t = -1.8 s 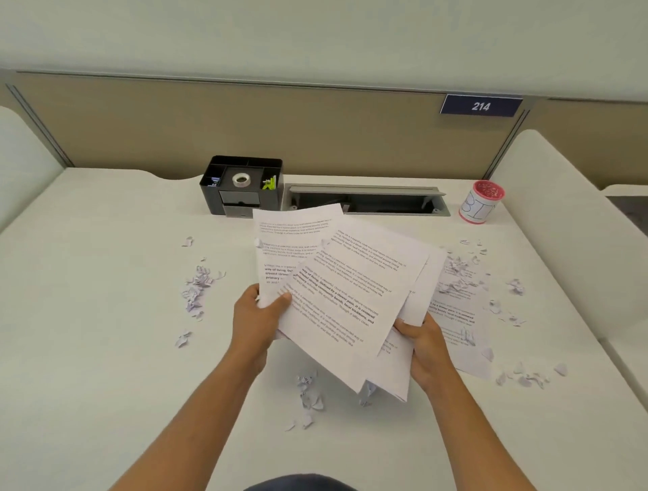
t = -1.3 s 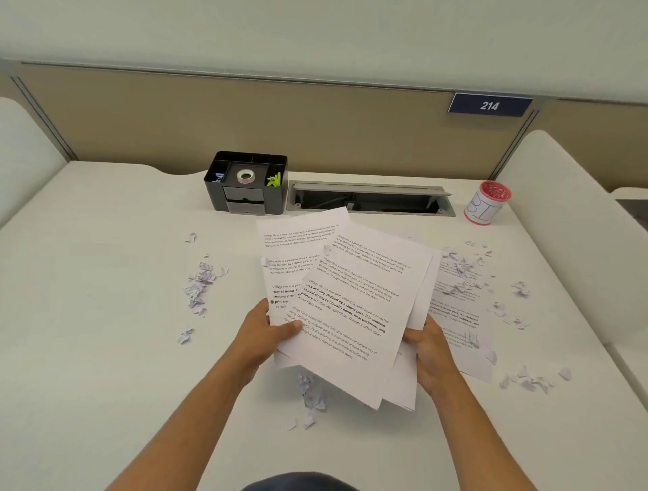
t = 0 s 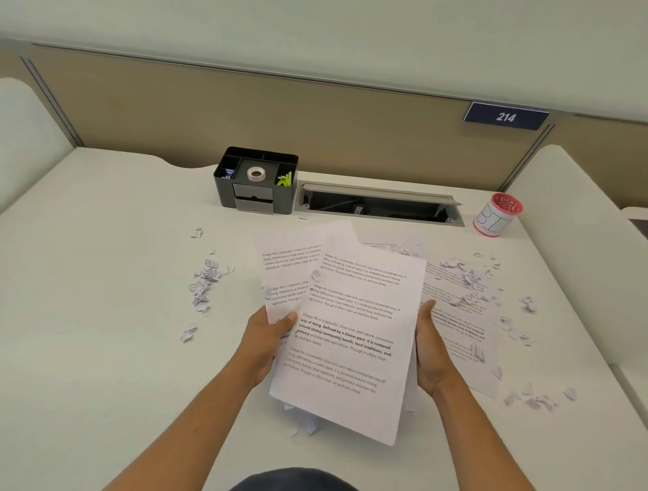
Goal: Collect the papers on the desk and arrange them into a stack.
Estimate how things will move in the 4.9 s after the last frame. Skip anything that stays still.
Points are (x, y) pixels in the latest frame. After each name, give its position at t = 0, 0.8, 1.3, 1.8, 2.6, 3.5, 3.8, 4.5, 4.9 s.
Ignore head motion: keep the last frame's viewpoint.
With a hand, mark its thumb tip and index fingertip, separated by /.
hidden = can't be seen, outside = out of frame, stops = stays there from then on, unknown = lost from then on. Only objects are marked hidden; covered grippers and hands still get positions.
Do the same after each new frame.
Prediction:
stack of printed papers: (351, 336) (407, 308) (415, 306) (427, 320) (351, 328) (354, 332) (369, 325) (362, 291) (336, 224)
printed paper sheet: (288, 261) (288, 281) (288, 271) (319, 254) (348, 324) (351, 330) (366, 323) hidden hidden
left hand: (296, 315)/(299, 304) (265, 282)/(266, 272) (270, 253)/(267, 251) (281, 249)/(280, 234) (320, 319)/(317, 299) (301, 289)/(294, 282) (296, 292)/(297, 291) (331, 283)/(329, 263) (300, 226)/(291, 208)
right hand: (421, 298)/(387, 301) (428, 289)/(421, 266) (437, 289)/(430, 265) (435, 305)/(441, 275) (401, 318)/(398, 285) (386, 318)/(383, 298) (403, 314)/(400, 293) (399, 311)/(391, 289) (373, 258)/(370, 240)

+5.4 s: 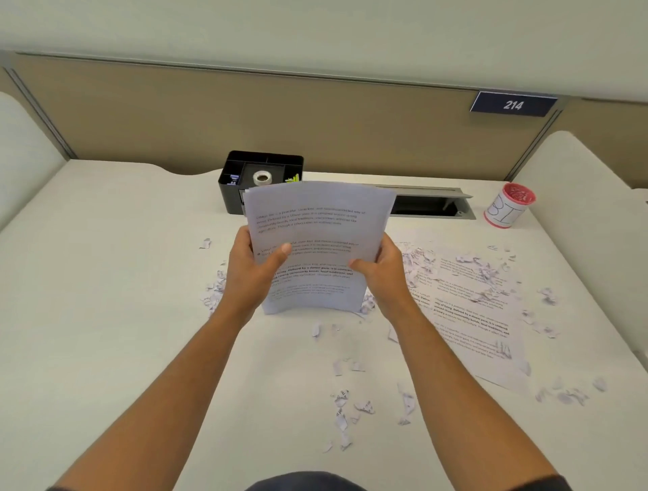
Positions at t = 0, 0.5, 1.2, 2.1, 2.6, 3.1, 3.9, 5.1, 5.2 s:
stack of printed papers: (317, 246) (320, 253) (347, 264) (348, 278) (349, 278) (343, 277) (345, 308) (327, 333) (326, 336)
printed paper sheet: (478, 314) (478, 314) (478, 314) (478, 314) (485, 312) (485, 313) (458, 293) (382, 336) (380, 337)
left hand: (289, 243)/(273, 227) (292, 267)/(276, 243) (323, 269)/(322, 255) (331, 282)/(325, 268) (330, 281)/(327, 268) (327, 278)/(320, 264) (320, 295)/(311, 269) (293, 289)/(302, 296) (306, 301)/(299, 301)
right hand: (349, 263)/(355, 236) (349, 276)/(358, 250) (420, 296)/(426, 288) (433, 347)/(452, 329) (448, 358)/(456, 320) (487, 358)/(474, 325) (486, 327)/(468, 304) (353, 418)/(345, 359) (361, 393)/(356, 347)

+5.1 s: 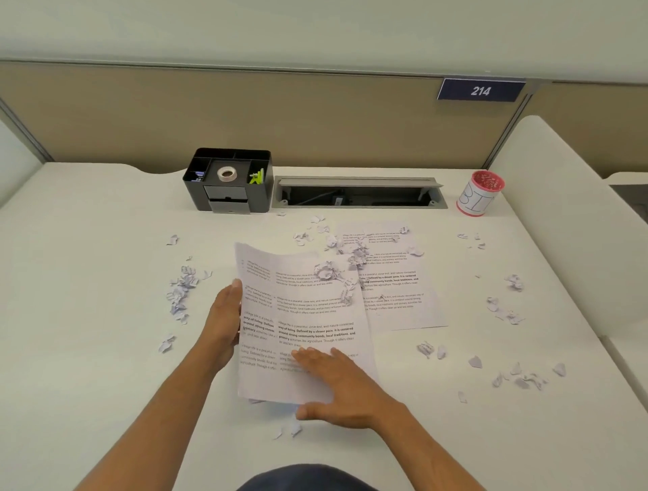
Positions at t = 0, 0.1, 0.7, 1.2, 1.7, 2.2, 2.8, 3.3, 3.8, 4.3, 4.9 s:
stack of printed papers: (278, 324) (278, 327) (286, 329) (277, 310) (270, 288) (277, 288) (289, 283) (291, 280) (289, 295) (260, 326) (278, 319)
printed paper sheet: (319, 324) (319, 325) (306, 329) (287, 309) (281, 288) (287, 288) (300, 283) (302, 280) (300, 295) hidden hidden
printed paper sheet: (390, 275) (390, 275) (390, 275) (390, 275) (390, 275) (398, 282) (439, 268) (462, 246) (380, 266) (290, 325) (270, 317)
left hand: (242, 281)/(255, 288) (256, 292)/(254, 293) (275, 319)/(269, 301) (268, 286)/(270, 265) (267, 266)/(272, 243) (277, 267)/(283, 245) (292, 264)/(294, 239) (290, 266)/(293, 241) (280, 273)/(273, 252) (251, 303)/(250, 286) (248, 310)/(235, 287)
right hand: (295, 405)/(295, 348) (302, 380)/(307, 336) (315, 361)/(321, 330) (366, 331)/(372, 318) (398, 311)/(435, 307) (411, 317)/(433, 298) (469, 301)/(478, 284) (487, 291)/(504, 283) (397, 315)/(405, 300) (336, 358)/(351, 332) (335, 344)/(339, 346)

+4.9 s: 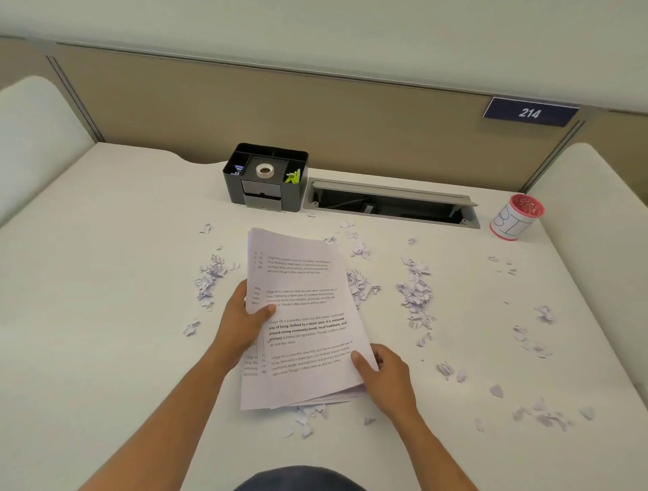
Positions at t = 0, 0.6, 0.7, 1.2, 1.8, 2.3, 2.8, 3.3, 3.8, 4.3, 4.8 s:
stack of printed papers: (302, 319) (331, 256) (348, 252) (380, 260) (367, 287) (374, 279) (369, 285) (371, 284) (373, 291) (362, 262) (351, 251)
printed paper sheet: (307, 317) (341, 256) (356, 252) (387, 261) hidden hidden hidden hidden hidden hidden hidden
left hand: (274, 305)/(264, 282) (303, 258)/(300, 227) (309, 254)/(304, 229) (326, 269)/(320, 242) (334, 295)/(320, 269) (330, 285)/(326, 262) (326, 296)/(326, 273) (328, 295)/(328, 269) (339, 312)/(342, 290) (331, 285)/(333, 275) (343, 294)/(341, 275)
right hand: (355, 352)/(358, 354) (368, 282)/(379, 260) (384, 275)/(388, 255) (420, 294)/(430, 277) (400, 324)/(408, 295) (401, 311)/(404, 291) (397, 316)/(405, 295) (396, 318)/(403, 296) (389, 328)/(396, 304) (400, 316)/(418, 306) (400, 312)/(404, 291)

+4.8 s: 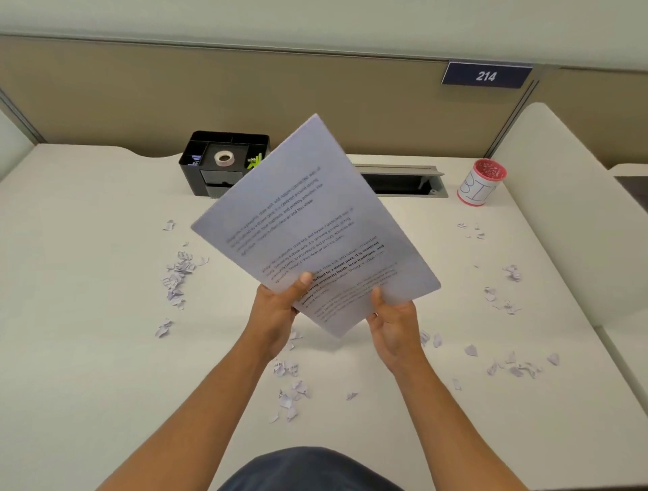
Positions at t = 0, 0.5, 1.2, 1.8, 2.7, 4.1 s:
stack of printed papers: (316, 231) (320, 263) (314, 296) (314, 281) (302, 238) (301, 231)
left hand: (311, 276)/(307, 256) (255, 292)/(252, 270) (250, 301)/(241, 280) (242, 289)/(234, 270) (264, 259)/(262, 246) (278, 273)/(260, 251)
right hand: (371, 287)/(374, 265) (388, 277)/(392, 260) (373, 306)/(379, 285) (379, 293)/(380, 276) (375, 236)/(411, 179) (345, 305)/(355, 274)

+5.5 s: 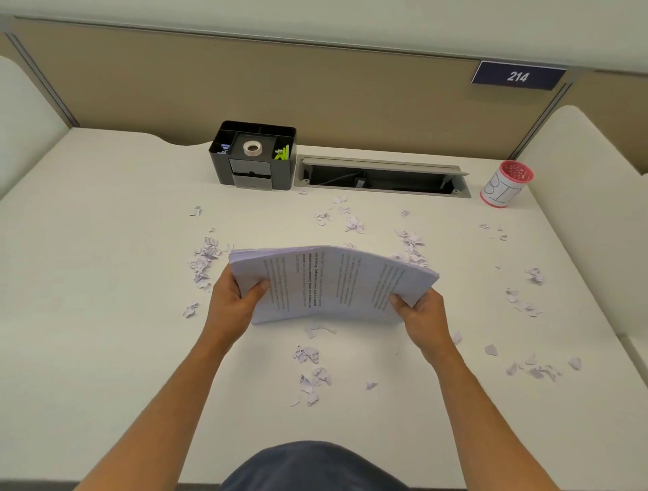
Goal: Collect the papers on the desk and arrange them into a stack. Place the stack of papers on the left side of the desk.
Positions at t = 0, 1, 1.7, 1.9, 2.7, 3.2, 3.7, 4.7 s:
stack of printed papers: (329, 283) (181, 225) (119, 173) (127, 168) (149, 173) stops
pile of torn paper scraps: (205, 261) (205, 261) (205, 261) (205, 261) (205, 261) (205, 261) (204, 265) (232, 266)
left hand: (265, 280)/(257, 261) (127, 258)/(119, 242) (102, 206)/(79, 208) (110, 198)/(90, 200) (123, 196)/(112, 196) (141, 206)/(131, 204) (215, 229)/(215, 217) (242, 280)/(224, 248)
right hand: (391, 294)/(394, 278) (274, 223)/(278, 213) (256, 238)/(271, 228) (256, 239)/(271, 228) (256, 240)/(271, 230) (256, 237)/(270, 227) (257, 238)/(270, 227) (253, 244)/(259, 229)

